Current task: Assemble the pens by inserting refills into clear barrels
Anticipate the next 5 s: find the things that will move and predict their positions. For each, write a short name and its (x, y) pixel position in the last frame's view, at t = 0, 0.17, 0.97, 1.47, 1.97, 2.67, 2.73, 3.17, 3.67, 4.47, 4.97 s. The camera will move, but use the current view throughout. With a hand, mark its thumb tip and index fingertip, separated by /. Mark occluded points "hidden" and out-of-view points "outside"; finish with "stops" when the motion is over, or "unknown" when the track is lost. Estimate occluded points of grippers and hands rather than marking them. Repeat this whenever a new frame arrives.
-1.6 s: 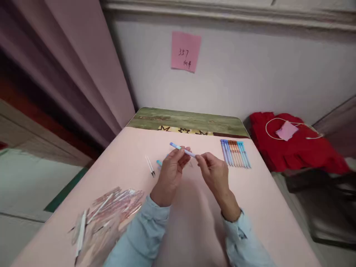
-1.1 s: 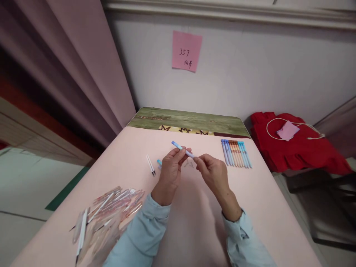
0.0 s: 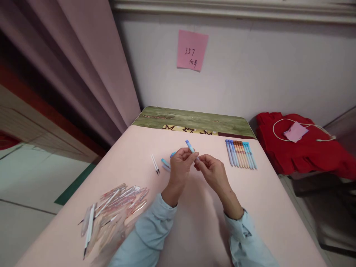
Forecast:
blue pen: (193, 152) (198, 149) (195, 161) (195, 161) (195, 160) (195, 162) (195, 162) (194, 162) (188, 162) (225, 145) (226, 147)
small blue pen cap: hidden hidden hidden (173, 153) (180, 151) (180, 152) (180, 152) (181, 155) (179, 153) (223, 140) (224, 140)
left hand: (197, 152)/(194, 150) (178, 147)/(175, 143) (171, 156)/(178, 149) (172, 157)/(176, 151) (180, 151)/(177, 149) (181, 151)/(179, 149) (181, 151)/(179, 149) (182, 153)/(181, 151) (180, 150)/(177, 150) (175, 144)/(173, 144) (171, 144)/(170, 144)
right hand: (196, 160)/(196, 163) (200, 159)/(199, 158) (196, 162)/(191, 166) (196, 161)/(192, 165) (199, 165)/(195, 165) (200, 167)/(196, 166) (200, 167)/(196, 167) (199, 167)/(196, 165) (192, 168)/(194, 170) (228, 153)/(228, 155) (229, 152)/(229, 154)

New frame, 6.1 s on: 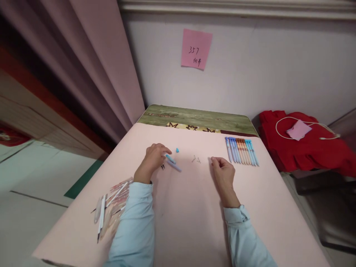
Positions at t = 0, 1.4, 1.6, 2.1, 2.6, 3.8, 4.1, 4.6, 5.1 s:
turquoise upper pen barrel: (171, 159) (173, 144) (183, 148) (181, 148) (160, 139) (177, 144) (174, 141) (189, 145) (216, 162)
translucent lavender lower pen barrel: (175, 166) (196, 162) (200, 164) (203, 171) stops
left hand: (164, 156)/(172, 155) (174, 144)/(173, 142) (184, 148)/(185, 147) (181, 145)/(179, 146) (156, 137)/(156, 138) (177, 142)/(174, 139) (172, 140)/(170, 139) (190, 144)/(186, 142) (216, 160)/(211, 157)
right hand: (213, 158)/(212, 161) (200, 166)/(200, 166) (205, 170)/(205, 170) (210, 175)/(209, 174) (210, 161)/(209, 165) (210, 163)/(207, 163) (205, 162)/(203, 162) (201, 160)/(199, 159) (205, 164)/(206, 170)

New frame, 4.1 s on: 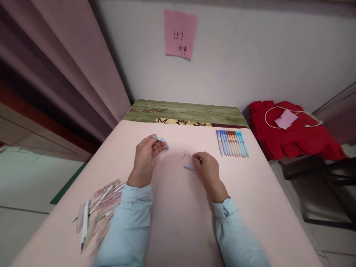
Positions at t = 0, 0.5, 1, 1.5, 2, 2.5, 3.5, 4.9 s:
turquoise upper pen barrel: (160, 139) (176, 142) (204, 158) (183, 148) (181, 146) (186, 150) (182, 148) (192, 152)
small metal spring: (189, 156) (186, 154) (188, 153) (191, 152) (187, 149) (188, 150) (159, 151) (159, 151)
left hand: (157, 137)/(156, 136) (177, 141)/(173, 139) (204, 156)/(199, 153) (181, 147)/(181, 148) (179, 147)/(178, 146) (186, 150)/(184, 149) (181, 148)/(179, 148) (165, 151)/(170, 151)
right hand: (195, 158)/(193, 158) (191, 156)/(189, 155) (195, 160)/(197, 166) (196, 150)/(199, 150) (190, 149)/(191, 148) (190, 150)/(190, 150) (194, 156)/(192, 159) (197, 155)/(195, 157)

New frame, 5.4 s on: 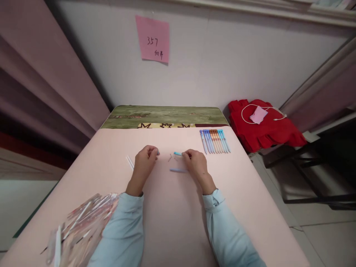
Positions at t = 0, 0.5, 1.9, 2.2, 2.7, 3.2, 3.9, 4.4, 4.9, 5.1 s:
turquoise upper pen barrel: (179, 154) (172, 157) (169, 158) (170, 156) (177, 157) stops
translucent lavender lower pen barrel: (178, 171) (178, 171) (178, 171) (178, 171) (178, 171) (175, 173) (175, 163) (169, 165) stops
white pen refill: (131, 162) (131, 162) (131, 162) (131, 162) (131, 162) (134, 172) (136, 152) (150, 149) (151, 148) (154, 148)
small turquoise pen cap: (157, 153) (161, 154) (171, 164) (166, 165) (159, 167) stops
left hand: (158, 150)/(159, 152) (162, 151)/(163, 155) (174, 152)/(176, 156) (173, 154)/(174, 161) (154, 161)/(156, 160) (134, 165)/(130, 167) (139, 152)/(139, 156) (153, 146)/(153, 151) (154, 146)/(155, 152) (157, 147)/(157, 153)
right hand: (185, 154)/(183, 157) (177, 157)/(178, 158) (173, 158)/(177, 158) (174, 159)/(177, 160) (182, 159)/(183, 160) (181, 170)/(184, 170) (178, 168)/(180, 169) (172, 169)/(172, 167) stops

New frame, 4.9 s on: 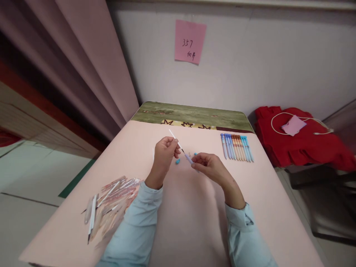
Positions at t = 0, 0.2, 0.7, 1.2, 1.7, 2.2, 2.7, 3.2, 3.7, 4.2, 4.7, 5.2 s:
turquoise upper pen barrel: (195, 154) (195, 154) (195, 154) (195, 154) (201, 158) (172, 139) (175, 155) (177, 180) (182, 183) (182, 186) (184, 160) (172, 150)
translucent lavender lower pen barrel: (190, 161) (192, 162) (194, 159) (215, 154) (211, 154) (202, 156) (206, 156) (206, 160) stops
white pen refill: (177, 142) (179, 142) (186, 144) (215, 148) (210, 149) (200, 153) (205, 154) (205, 158) stops
small metal spring: hidden hidden hidden hidden hidden (189, 173) (189, 173) (189, 173) (196, 170) (195, 172) (193, 171) (187, 165)
left hand: (179, 141)/(178, 146) (182, 142)/(180, 147) (189, 145)/(186, 148) (196, 157)/(200, 151) (198, 157)/(202, 158) (175, 136)/(171, 134) (177, 152)/(178, 152) (182, 181)/(176, 170) (186, 186)/(182, 176) (187, 187)/(184, 180) (186, 157)/(180, 155) (172, 147)/(168, 147)
right hand: (193, 166)/(192, 165) (192, 165)/(192, 163) (194, 162)/(194, 160) (215, 155)/(215, 155) (213, 158)/(212, 157) (207, 161)/(206, 161) (209, 159)/(208, 160) (192, 176)/(192, 174) (198, 174)/(197, 174) (198, 175)/(196, 173) (195, 174)/(196, 171) (193, 166)/(191, 164)

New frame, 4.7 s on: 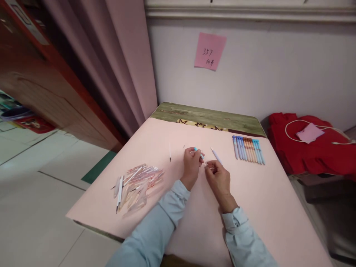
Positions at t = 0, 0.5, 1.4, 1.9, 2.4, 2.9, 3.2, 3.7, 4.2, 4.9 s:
turquoise upper pen barrel: (199, 152) (188, 142) (184, 142) (192, 144) (195, 145) (193, 144) (195, 145) (188, 142) (179, 142) (192, 146)
translucent lavender lower pen barrel: (217, 158) (217, 158) (217, 154) (204, 159) (203, 158) (204, 157) (204, 157) (209, 156) (214, 154) (206, 158)
white pen refill: (216, 155) (216, 155) (216, 150) (201, 156) (201, 156) (202, 155) (202, 154) (207, 154) (211, 152) (204, 156)
left hand: (201, 149)/(195, 148) (189, 140)/(184, 140) (184, 138)/(185, 143) (193, 141)/(193, 145) (196, 143)/(195, 146) (195, 142)/(194, 145) (197, 143)/(196, 146) (189, 140)/(188, 143) (178, 138)/(174, 139) (192, 142)/(188, 142)
right hand: (208, 166)/(208, 164) (206, 159)/(204, 158) (220, 155)/(218, 155) (208, 162)/(207, 162) (208, 162)/(207, 162) (210, 160)/(209, 158) (210, 159)/(210, 158) (214, 158)/(214, 157) (217, 157)/(216, 154) (211, 160)/(209, 158)

